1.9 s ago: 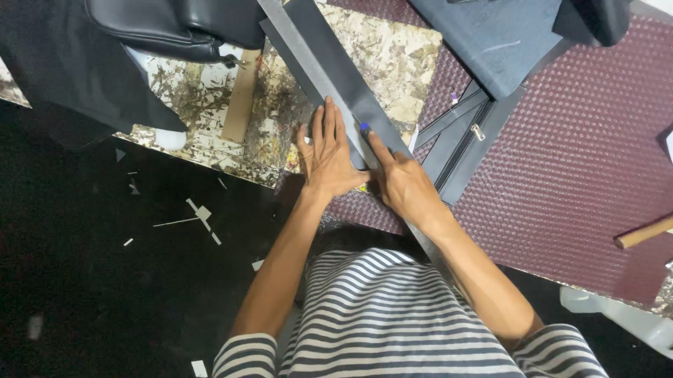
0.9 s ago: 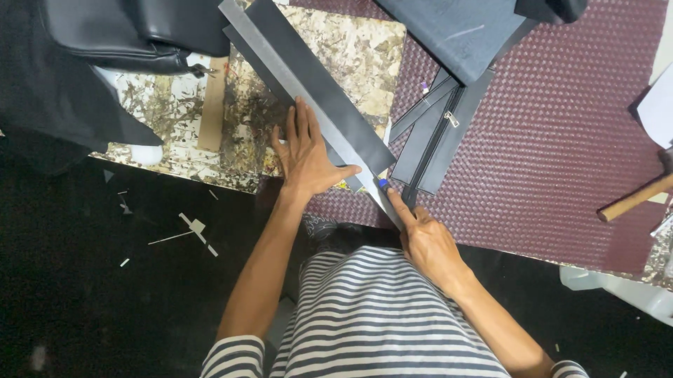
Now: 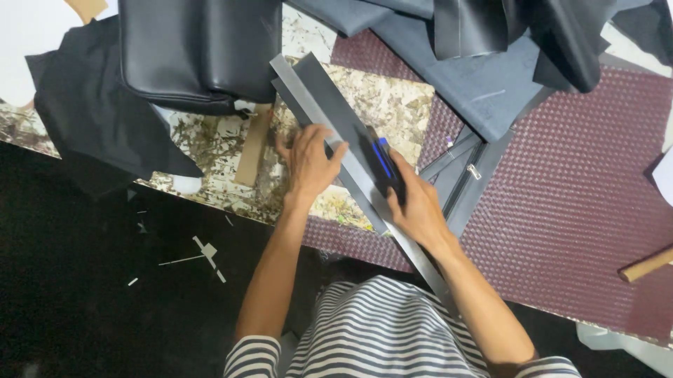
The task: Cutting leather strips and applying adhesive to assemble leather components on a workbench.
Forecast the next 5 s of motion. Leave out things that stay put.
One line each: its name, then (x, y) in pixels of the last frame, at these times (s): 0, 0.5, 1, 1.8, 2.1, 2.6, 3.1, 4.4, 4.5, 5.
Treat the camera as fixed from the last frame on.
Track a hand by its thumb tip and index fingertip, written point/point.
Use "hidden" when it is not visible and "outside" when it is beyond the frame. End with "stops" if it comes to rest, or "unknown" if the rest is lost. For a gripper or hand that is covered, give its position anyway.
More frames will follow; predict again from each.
blue and black utility knife: (385, 163) (307, 80) (304, 80) (334, 63) (311, 36) (378, 22) (368, 108) (396, 163) (391, 186) (433, 189)
long steel ruler: (360, 176) (363, 186) (362, 183) (360, 181) (360, 179) (360, 179) (360, 176) (406, 239) stops
black leather strip: (342, 116) (342, 116) (342, 116) (342, 116) (345, 132) (356, 132) (349, 120) (367, 149) (363, 178) (335, 151)
left hand: (347, 148)/(333, 136) (309, 114)/(290, 85) (310, 114)/(291, 83) (310, 111)/(288, 84) (312, 108)/(289, 80) (314, 113)/(301, 82) (343, 142)/(333, 121) (347, 174)/(351, 163) (349, 167)/(359, 165) (319, 137)/(289, 116)
right hand: (391, 193)/(391, 152) (319, 114)/(308, 74) (314, 111)/(305, 74) (330, 97)/(345, 88) (311, 68)/(326, 60) (354, 57)/(371, 57) (367, 135)/(380, 125) (375, 196)/(388, 187) (377, 222)/(389, 212) (431, 203)/(422, 201)

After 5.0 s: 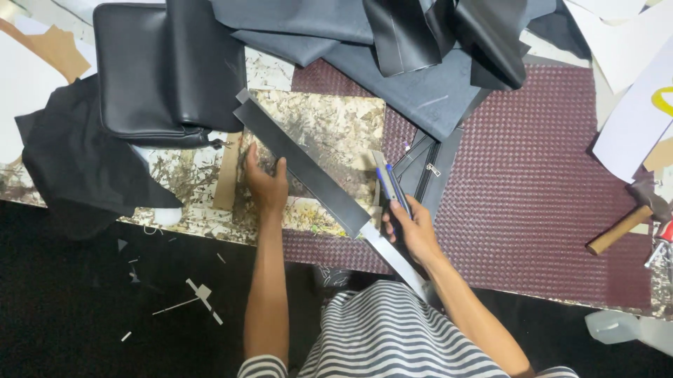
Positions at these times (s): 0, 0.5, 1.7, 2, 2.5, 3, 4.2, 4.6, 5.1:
blue and black utility knife: (391, 189) (476, 215) (655, 266) stops
long steel ruler: (376, 239) (376, 239) (376, 239) (353, 206) (383, 172) (533, 170) (517, 178) stops
black leather strip: (302, 168) (302, 168) (302, 168) (302, 168) (302, 167) (295, 158) (289, 153) (285, 147) (281, 158)
black leather strip: (314, 190) (314, 190) (314, 190) (314, 190) (326, 196) (339, 203) (277, 163) (283, 159) (280, 170)
long white paper strip: (634, 110) (634, 110) (634, 110) (634, 110) (634, 110) (634, 110) (634, 110) (634, 110) (640, 98)
left hand: (285, 157)/(256, 142) (291, 181)/(282, 167) (312, 177)/(274, 163) (304, 175)/(277, 162) (322, 183)/(277, 159) (295, 163)/(256, 138) (279, 135)/(265, 113) (256, 114)/(238, 99) (249, 130)/(240, 116)
right hand: (392, 203)/(385, 203) (460, 247)/(484, 212) (415, 270)/(411, 259) (405, 258)/(406, 261) (424, 260)/(419, 252) (458, 222)/(464, 234) (304, 194)/(313, 192) (386, 169)/(384, 156) (622, 170)/(620, 178)

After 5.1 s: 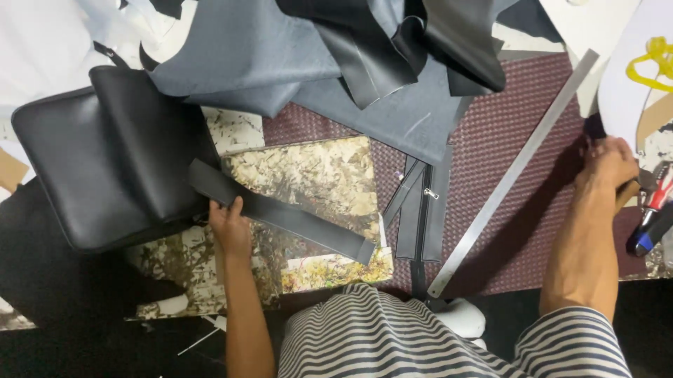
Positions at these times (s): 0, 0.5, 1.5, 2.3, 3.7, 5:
black leather strip: (279, 213) (279, 213) (284, 207) (240, 250) (333, 347) (306, 198)
black leather strip: (282, 227) (278, 221) hidden (254, 258) (263, 254) (263, 254)
long white paper strip: (629, 73) (604, 85) (497, 136) (289, 164) (278, 174) (278, 174)
left hand: (238, 197)/(224, 182) (240, 198)/(223, 180) (244, 192)/(235, 179) (225, 251)/(209, 243) (335, 306)/(347, 291) (274, 170)/(258, 151)
right hand: (616, 146)/(615, 152) outside/(672, 184) (459, 274)/(503, 202) (383, 267)/(394, 282) (320, 283)/(333, 288) (369, 249)/(382, 232)

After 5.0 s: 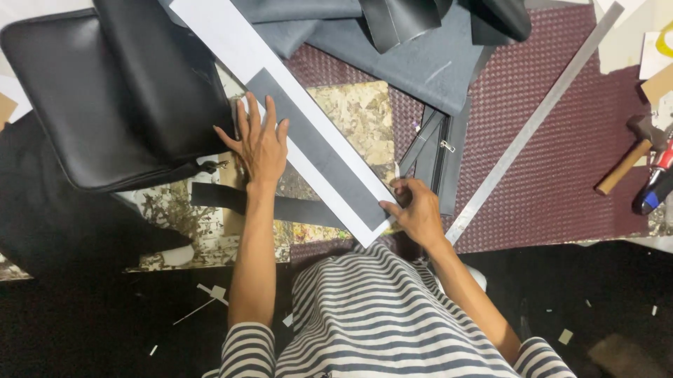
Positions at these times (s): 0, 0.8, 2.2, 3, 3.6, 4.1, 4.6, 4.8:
black leather strip: (319, 150) (337, 168) (331, 171) stops
grey leather scrap: hidden outside outside (615, 126) (598, 128) (558, 147) stops
small rectangular glue tin: hidden hidden hidden (547, 153) (509, 124) (495, 124) stops
clear glue bottle with yellow label: hidden hidden outside outside outside outside (672, 215) (606, 217)
green bottle cap: hidden hidden hidden hidden outside outside outside (660, 158)
left hand: (286, 121)/(269, 100) (296, 137)/(282, 121) (494, 165)/(484, 140) (555, 171)/(547, 127) (530, 146)/(500, 112) (517, 161)/(493, 127) (530, 166)/(532, 152) (595, 175)/(605, 153)
right hand: (381, 205)/(394, 188) (402, 214)/(411, 196) outside (642, 107)/(638, 111) (632, 130)/(635, 122) outside unknown

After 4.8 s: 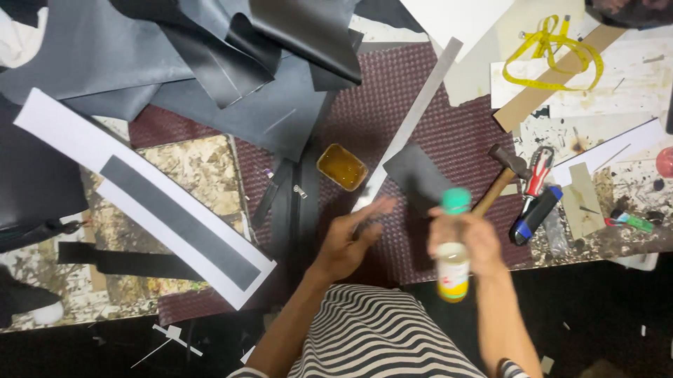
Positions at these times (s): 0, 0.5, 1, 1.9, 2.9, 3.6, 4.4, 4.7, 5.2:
clear glue bottle with yellow label: (453, 255) (371, 259) (368, 242) (362, 214) (393, 158) (388, 144) (384, 140) stops
green bottle cap: (455, 201) (315, 230) (325, 220) (297, 219) (354, 256) (333, 251) (326, 248) stops
left hand: (379, 225)/(386, 202) (331, 230)/(342, 214) (343, 220)/(344, 206) (317, 206)/(315, 216) (368, 254)/(366, 234) (352, 250)/(347, 227) (347, 247)/(342, 224) (345, 246)/(340, 223) (343, 244)/(337, 222)
right hand: (478, 225)/(448, 211) (364, 290)/(350, 271) (349, 271)/(353, 241) (370, 241)/(374, 220) (383, 155)/(391, 161) (374, 144)/(382, 144) (377, 144)/(381, 146) (379, 141)/(386, 145) (378, 140)/(386, 142)

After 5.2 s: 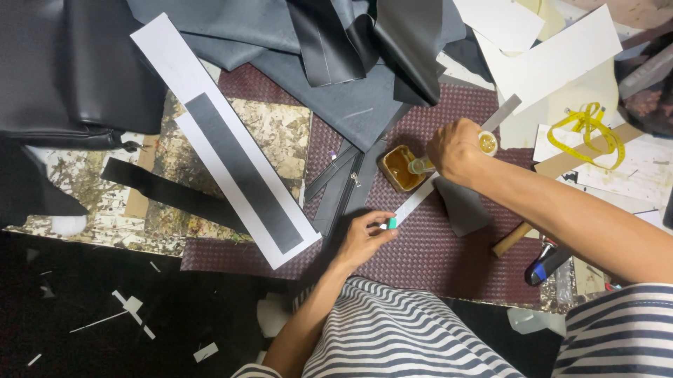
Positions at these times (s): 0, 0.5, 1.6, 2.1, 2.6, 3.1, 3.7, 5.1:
clear glue bottle with yellow label: (453, 154) (453, 154) (454, 152) (454, 152) (456, 153) (454, 154) (459, 156) (456, 178)
green bottle cap: (391, 224) (390, 223) (387, 219) (385, 220) (386, 219) (386, 220) (388, 221) (420, 154)
left hand: (397, 233)/(393, 213) (395, 234)/(392, 214) (393, 230)/(389, 212) (392, 229)/(388, 212) (393, 229)/(388, 212) (391, 230)/(387, 213) (394, 231)/(390, 214) (416, 162)/(428, 145)
right hand: (450, 151)/(452, 157) (448, 150)/(449, 156) (450, 145)/(453, 151) (449, 143)/(453, 154) (453, 145)/(455, 155) (450, 146)/(456, 156) (455, 148)/(459, 158) (466, 207)/(473, 189)

